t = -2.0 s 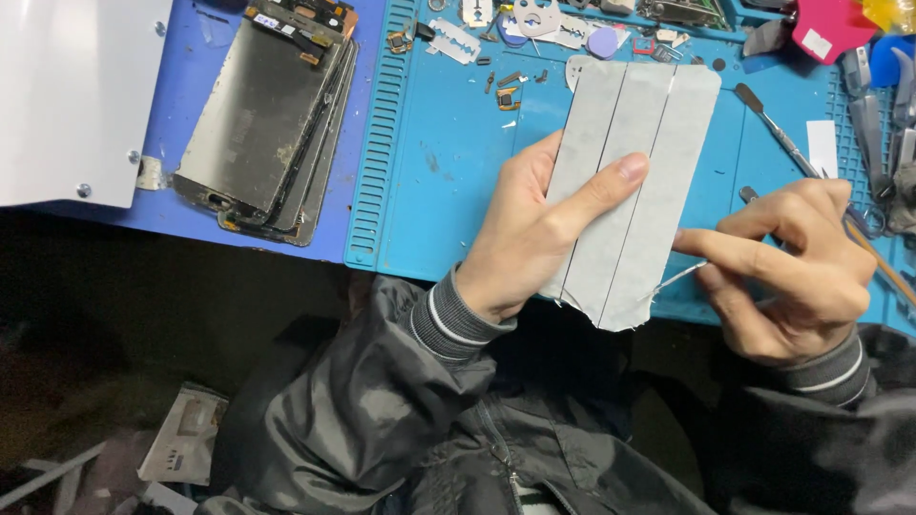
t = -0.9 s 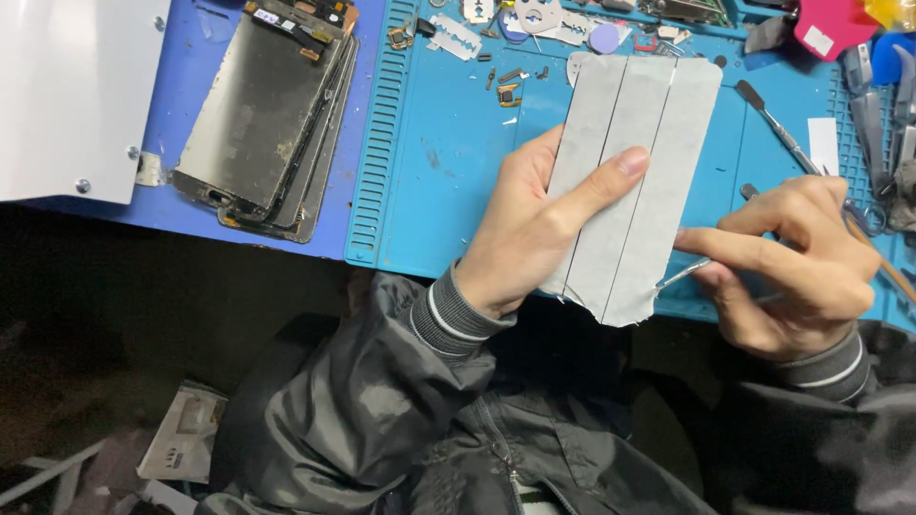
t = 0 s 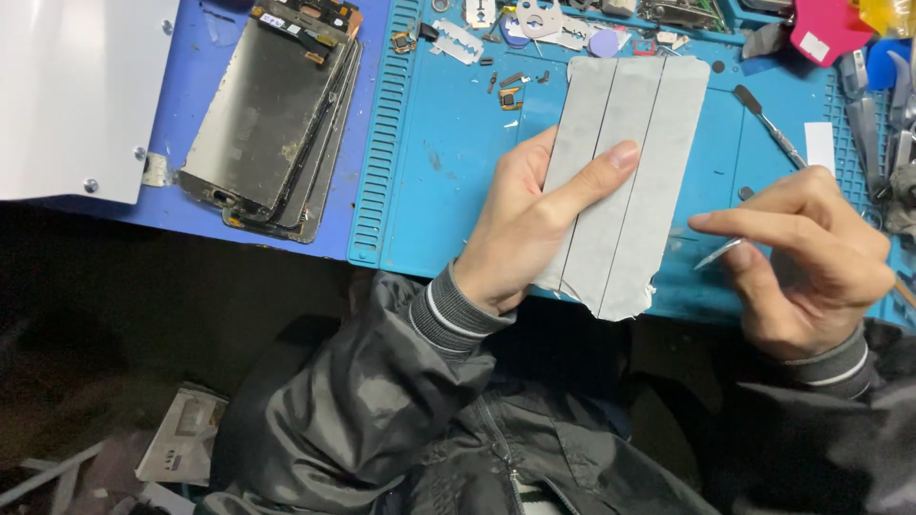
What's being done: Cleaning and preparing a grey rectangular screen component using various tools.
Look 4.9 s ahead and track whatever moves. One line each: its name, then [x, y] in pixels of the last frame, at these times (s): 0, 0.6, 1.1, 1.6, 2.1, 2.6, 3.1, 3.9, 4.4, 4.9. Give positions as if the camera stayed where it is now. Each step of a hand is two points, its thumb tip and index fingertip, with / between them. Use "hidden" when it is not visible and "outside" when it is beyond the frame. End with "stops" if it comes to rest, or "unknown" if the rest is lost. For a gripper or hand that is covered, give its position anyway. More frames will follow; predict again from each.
grey tape-covered screen panel: [620, 183] [622, 183] [614, 178] [628, 188] [620, 186] [634, 185] [618, 177] [605, 158] [614, 171] [628, 179]
thin metal blade tool: [726, 250] [682, 268] [711, 259] [683, 271] [688, 274] [682, 270] [728, 266] [644, 316] [692, 270] [680, 263]
left hand: [620, 162]/[629, 150] [624, 169]/[630, 156] [610, 155]/[621, 144] [627, 168]/[633, 161] [609, 158]/[623, 153] [635, 169]/[640, 158] [612, 153]/[622, 143] [597, 129]/[611, 129] [621, 154]/[625, 138] [622, 158]/[627, 146]
right hand: [718, 247]/[705, 228] [678, 262]/[677, 244] [709, 250]/[702, 244] [678, 265]/[680, 255] [697, 265]/[692, 255] [671, 267]/[679, 258] [722, 253]/[700, 227] [654, 283]/[664, 276] [682, 269]/[694, 243] [661, 274]/[678, 266]

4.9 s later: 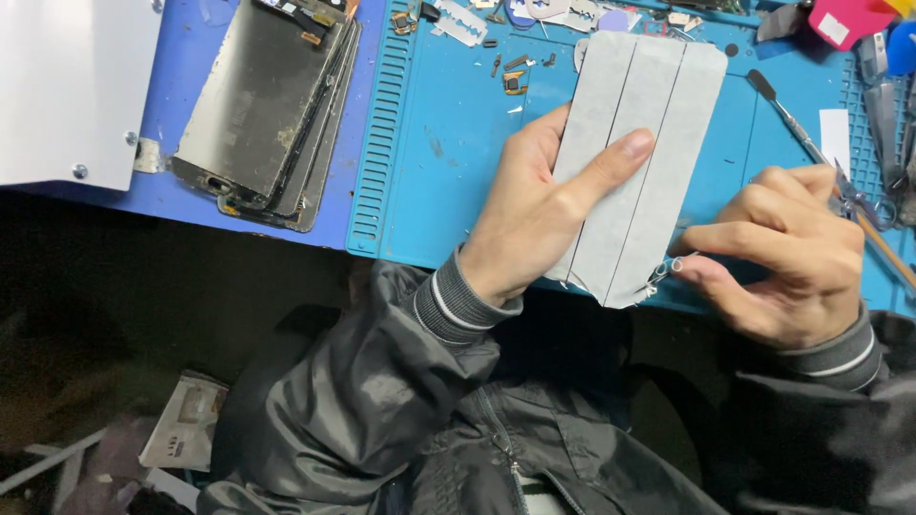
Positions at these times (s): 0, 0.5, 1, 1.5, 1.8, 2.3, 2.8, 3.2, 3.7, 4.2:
grey tape-covered screen panel: [635, 169] [614, 149] [623, 153] [597, 143] [619, 155] [586, 188] stops
thin metal blade tool: [687, 256] [799, 222] [702, 260] [742, 274] [765, 282] [784, 271] [724, 289] [690, 262] [764, 288] [677, 314]
curly white tape scrap: [663, 272] [663, 272] [656, 280] [706, 276] [708, 252] [754, 258] [884, 346] hidden hidden hidden
left hand: [629, 146]/[634, 135] [619, 130]/[628, 121] [631, 142]/[638, 118] [616, 138]/[623, 128] [638, 148]/[638, 124] [609, 213]/[566, 203] [716, 332]/[739, 289] [738, 338]/[767, 314] [747, 347]/[785, 327] [680, 359]/[695, 343]
right hand: [668, 268]/[685, 259] [742, 241]/[739, 210] [662, 276]/[658, 282] [738, 260]/[721, 269] [722, 281]/[711, 248] [756, 265]/[745, 258] [733, 310]/[714, 304] [713, 299]/[687, 303] [710, 311]/[682, 306] [681, 390]/[637, 328]

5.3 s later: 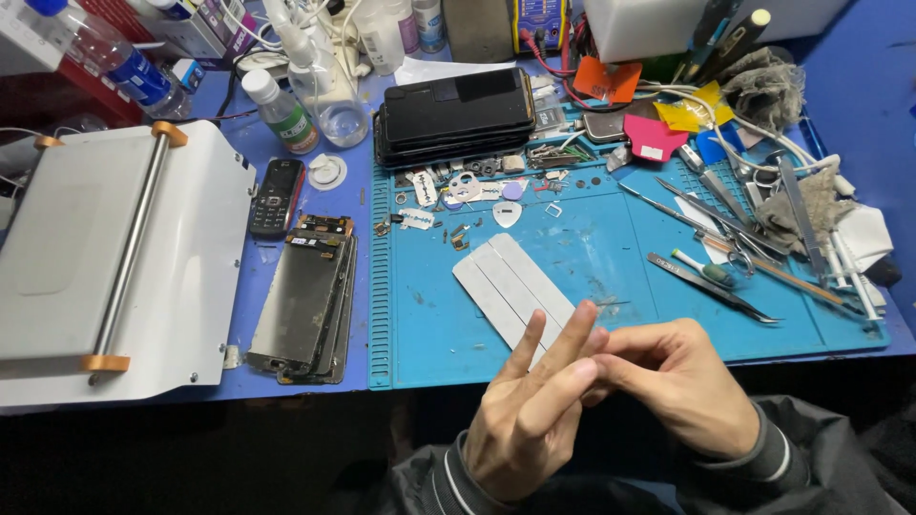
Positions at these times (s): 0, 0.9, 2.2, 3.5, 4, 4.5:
grey tape-covered screen panel: [518, 298] [518, 298] [518, 298] [506, 305] [511, 311] [557, 361]
flat metal pry pick with holes: [465, 187] [465, 187] [465, 187] [465, 187] [531, 205] [623, 229]
left hand: [584, 372]/[583, 369] [486, 275]/[483, 246] [454, 257]/[459, 233] [529, 356]/[562, 319] [545, 344]/[546, 317] [539, 386]/[548, 367]
right hand: [596, 364]/[576, 357] [861, 296]/[849, 277] outside [565, 258]/[550, 229] [457, 198]/[467, 197] [620, 231]/[595, 193]

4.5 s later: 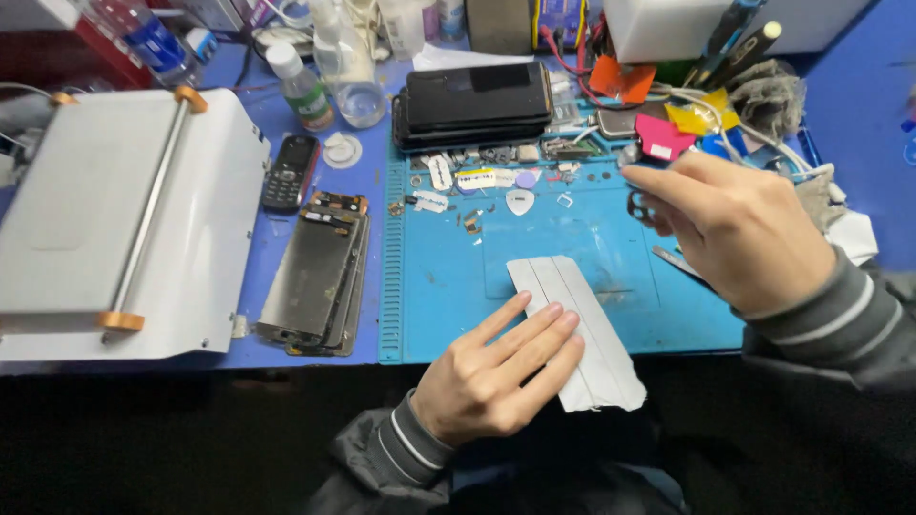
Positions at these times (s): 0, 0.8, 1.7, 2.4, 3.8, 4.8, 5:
grey tape-covered screen panel: [575, 333] [549, 325] [537, 318] [547, 328] stops
flat metal pry pick with holes: [643, 206] [613, 274] [564, 311] [563, 295] [556, 300] [526, 322] [541, 277]
left hand: [561, 356]/[573, 337] [549, 349]/[561, 333] [536, 358]/[546, 347] [536, 366]/[537, 361] [530, 373]/[535, 367] [526, 383]/[526, 383] [512, 378]/[515, 373]
right hand: [650, 204]/[628, 162] [617, 291]/[617, 274] [577, 328]/[553, 307] [583, 320]/[557, 297] [577, 330]/[557, 309] [546, 344]/[529, 320] [556, 321]/[536, 299]

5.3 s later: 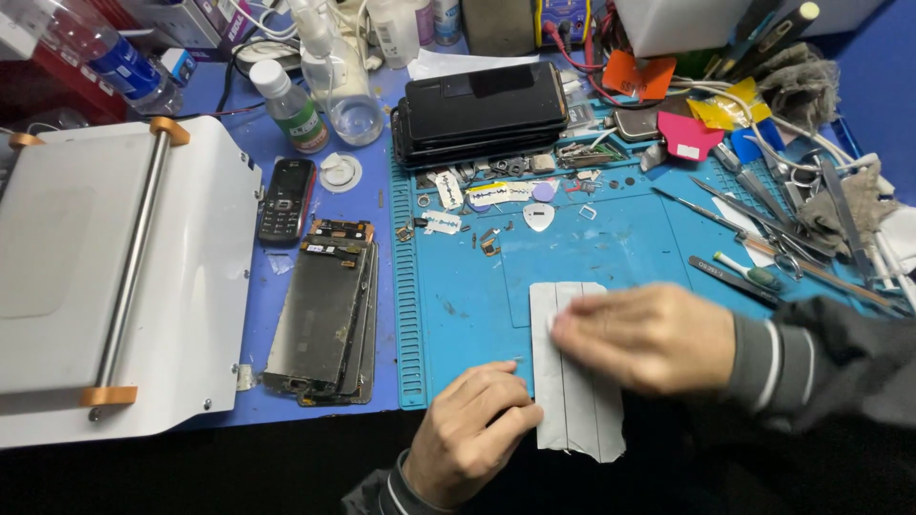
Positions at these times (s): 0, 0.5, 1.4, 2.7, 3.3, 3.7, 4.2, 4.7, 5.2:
flat metal pry pick with holes: [555, 325] [549, 303] [538, 326] [526, 365] [534, 307] [547, 351] [549, 356] [553, 324] [571, 319]
left hand: [534, 408]/[535, 412] [534, 404]/[529, 411] [535, 407]/[515, 427] [539, 404]/[539, 414] [537, 401]/[531, 419] [539, 401]/[530, 423] [538, 404]/[528, 424] [536, 402]/[531, 417] [531, 402]/[517, 427]
right hand: [578, 365]/[556, 344] [578, 355]/[551, 331] [568, 364]/[538, 341] [558, 366]/[530, 346] [568, 338]/[541, 314] [578, 372]/[553, 347] [574, 379]/[555, 355] [578, 358]/[554, 337] [593, 367]/[567, 346]

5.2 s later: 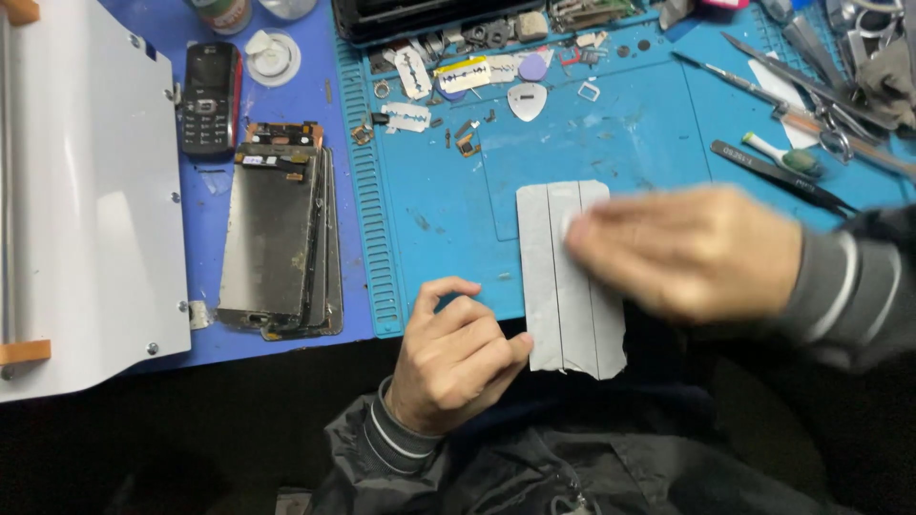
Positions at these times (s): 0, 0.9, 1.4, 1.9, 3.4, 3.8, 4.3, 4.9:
flat metal pry pick with holes: [570, 227] [588, 257] [597, 260] [580, 295] [523, 271] [534, 231] [563, 291] [599, 262]
left hand: [523, 324]/[507, 352] [524, 327]/[509, 358] [525, 326]/[511, 357] [526, 327]/[513, 355] [538, 350]/[518, 297] [535, 347]/[517, 294] [552, 354]/[516, 284] [555, 353]/[518, 283]
right hand: [595, 281]/[564, 259] [628, 295]/[599, 268] [631, 328]/[600, 303] [629, 318]/[596, 290] [567, 301]/[530, 278] [577, 268]/[548, 242] [609, 300]/[581, 283] [633, 334]/[603, 312]

